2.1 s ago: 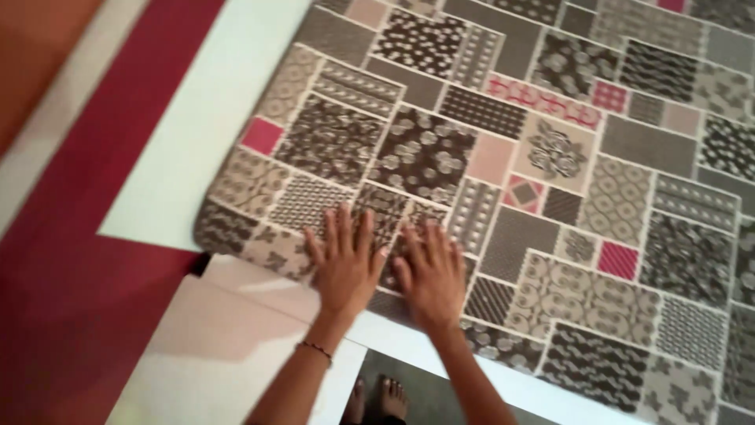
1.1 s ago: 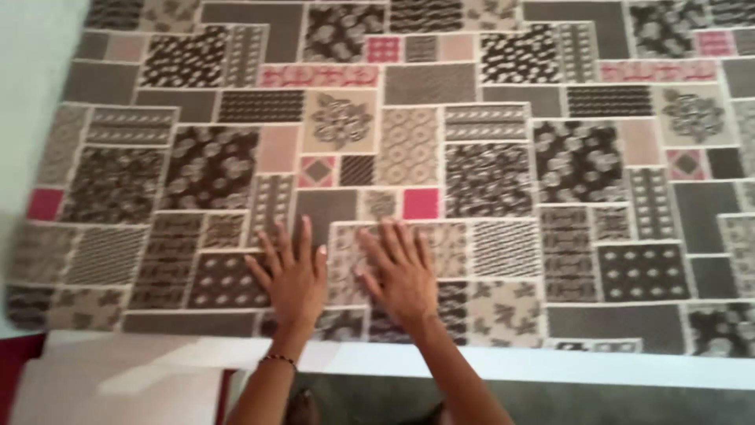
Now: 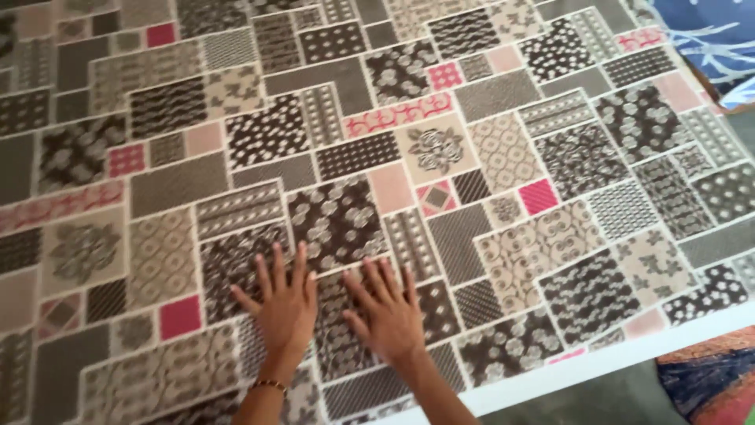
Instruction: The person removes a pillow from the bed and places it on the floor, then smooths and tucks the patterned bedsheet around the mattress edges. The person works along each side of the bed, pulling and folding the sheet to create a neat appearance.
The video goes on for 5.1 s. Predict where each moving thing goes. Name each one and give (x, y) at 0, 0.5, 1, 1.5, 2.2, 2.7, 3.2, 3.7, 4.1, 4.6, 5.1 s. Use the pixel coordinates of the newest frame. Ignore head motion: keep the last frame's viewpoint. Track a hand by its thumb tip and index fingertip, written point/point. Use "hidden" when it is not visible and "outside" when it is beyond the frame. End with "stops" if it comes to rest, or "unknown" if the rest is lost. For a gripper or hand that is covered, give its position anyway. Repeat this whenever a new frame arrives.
patchwork patterned bedsheet: (342, 177) (396, 172) (458, 146) (422, 146) (470, 140) (447, 163) (471, 149) (463, 132) (463, 132) (448, 145) (426, 151)
left hand: (315, 272)/(302, 241) (501, 268)/(499, 232) (600, 281)/(603, 240) (540, 230)/(522, 204) (643, 209)/(638, 172) (597, 206)/(588, 194) (631, 200)/(646, 161) (632, 262)/(643, 229) (617, 262)/(608, 227) (622, 259)/(598, 246) (582, 263)/(587, 236)
right hand: (348, 307)/(353, 265) (507, 257)/(522, 223) (621, 234)/(645, 207) (542, 224)/(535, 195) (630, 195)/(635, 195) (605, 211)/(605, 212) (635, 189)/(631, 193) (660, 232)/(662, 214) (659, 240)/(640, 212) (638, 250)/(620, 228) (615, 252)/(603, 224)

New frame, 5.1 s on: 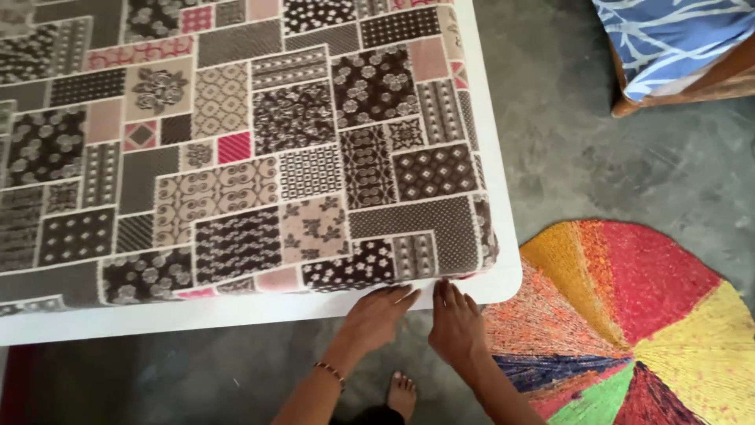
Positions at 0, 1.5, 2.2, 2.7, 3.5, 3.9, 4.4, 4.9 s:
patchwork patterned bedsheet: (236, 142) (251, 128) (208, 155) (223, 169) (211, 175) (217, 174) (224, 161) (240, 166)
left hand: (386, 320)/(413, 290) (359, 309)/(360, 274) (303, 312)/(324, 280) (284, 329)/(276, 291) (217, 331)/(218, 289) (240, 307)/(239, 285) (232, 321)/(243, 305) (363, 317)/(366, 291)
right hand: (447, 319)/(452, 282) (432, 306)/(432, 271) (360, 311)/(354, 293) (304, 320)/(308, 286) (268, 324)/(258, 297) (251, 310)/(251, 281) (340, 322)/(325, 294) (372, 318)/(374, 287)

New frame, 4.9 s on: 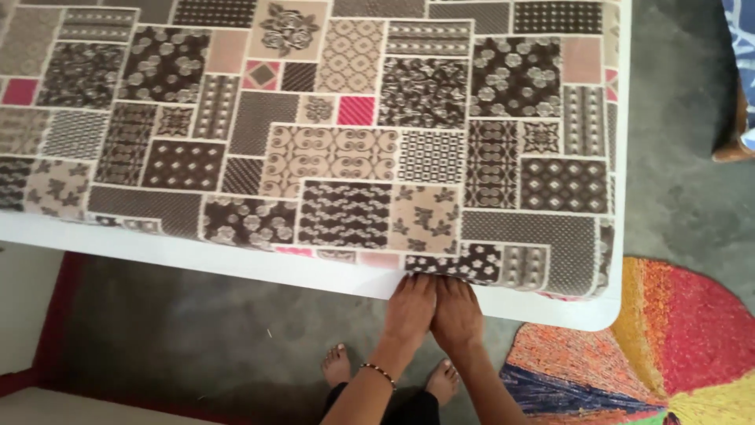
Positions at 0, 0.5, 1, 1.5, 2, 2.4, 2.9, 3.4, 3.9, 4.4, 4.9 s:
patchwork patterned bedsheet: (319, 130) (326, 130) (317, 122) (317, 124) (312, 123) (293, 128) (308, 133) (319, 131) (313, 126) (322, 126) (323, 82)
left hand: (426, 303)/(431, 277) (421, 300)/(424, 278) (453, 309)/(452, 275) (457, 315)/(452, 287) (434, 321)/(457, 293) (358, 249)/(339, 218) (474, 234)/(475, 201) (486, 236)/(481, 203) (496, 237)/(476, 207) (503, 246)/(473, 205) (494, 271)/(461, 234)
right hand: (434, 305)/(439, 274) (458, 310)/(437, 282) (524, 315)/(518, 285) (521, 310)/(515, 289) (509, 313)/(507, 292) (404, 280)/(393, 246) (477, 237)/(485, 206) (496, 225)/(534, 189) (480, 223)/(497, 211) (482, 216)/(496, 210) (463, 199)/(460, 147)

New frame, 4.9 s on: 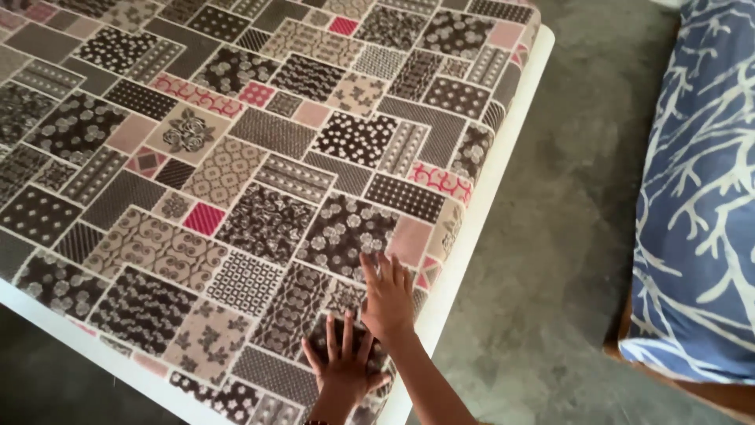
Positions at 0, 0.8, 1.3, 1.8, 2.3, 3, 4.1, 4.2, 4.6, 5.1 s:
patchwork patterned bedsheet: (242, 177) (209, 146) (203, 150) (268, 159) (280, 148) (312, 142) (271, 146) (271, 147) (294, 146) (277, 140)
left hand: (390, 377)/(369, 331) (293, 375)/(296, 351) (293, 385)/(288, 339) (259, 297)/(249, 260) (281, 325)/(270, 292) (301, 336)/(284, 306) (263, 357)/(261, 325) (267, 352)/(264, 320) (293, 343)/(283, 321) (261, 356)/(268, 322)
right hand: (367, 301)/(367, 252) (303, 294)/(311, 270) (292, 313)/(296, 285) (282, 291)/(282, 263) (291, 314)/(281, 277) (318, 314)/(300, 293) (308, 323)/(286, 317) (310, 331)/(285, 318) (315, 326)/(303, 314) (312, 304)/(300, 311)

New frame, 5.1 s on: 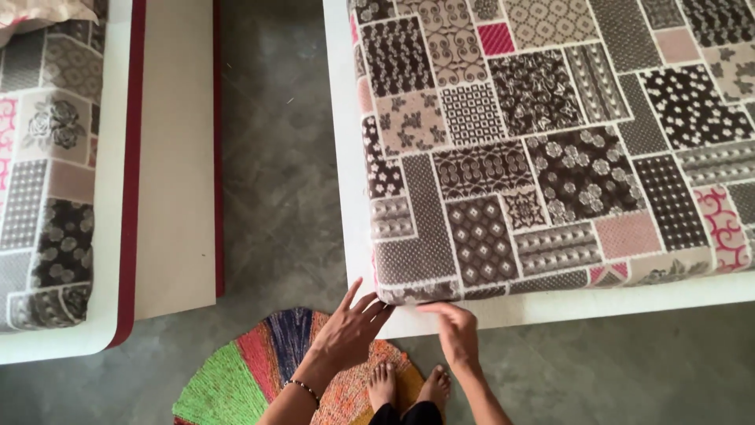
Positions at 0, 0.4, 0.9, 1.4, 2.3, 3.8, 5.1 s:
patchwork patterned bedsheet: (554, 142) (508, 131) (458, 133) (390, 142) (446, 165) (439, 120) (410, 145)
left hand: (363, 329)/(389, 301) (389, 308)/(410, 292) (393, 279)/(388, 238) (402, 325)/(402, 286) (393, 342)/(411, 303) (456, 339)/(461, 294) (461, 350)/(455, 310)
right hand: (434, 317)/(417, 311) (452, 275)/(447, 265) (412, 286)/(406, 261) (430, 308)/(429, 278) (456, 329)/(438, 311) (507, 321)/(489, 292) (499, 333)/(495, 310)

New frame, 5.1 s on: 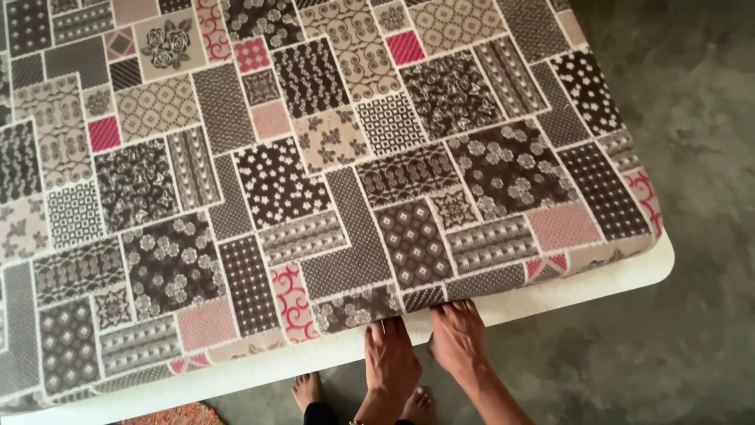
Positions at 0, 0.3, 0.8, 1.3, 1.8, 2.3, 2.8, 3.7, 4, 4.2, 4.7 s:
patchwork patterned bedsheet: (307, 171) (309, 164) (263, 194) (248, 212) (235, 202) (237, 177) (213, 174) (207, 222) (210, 253) (207, 260) (214, 230)
left hand: (405, 353)/(393, 314) (378, 340)/(379, 307) (422, 358)/(424, 313) (438, 333)/(420, 295) (434, 342)/(411, 306) (368, 349)/(366, 307) (437, 325)/(419, 280) (296, 351)/(277, 327) (353, 285)/(322, 255) (419, 277)/(414, 239) (427, 312)/(432, 259)
right hand: (443, 326)/(435, 305) (454, 327)/(435, 308) (473, 326)/(458, 299) (461, 302)/(448, 287) (446, 310)/(428, 289) (448, 306)/(427, 286) (460, 302)/(435, 277) (353, 375)/(319, 355) (367, 339)/(364, 294) (399, 336)/(424, 287) (409, 347)/(457, 326)

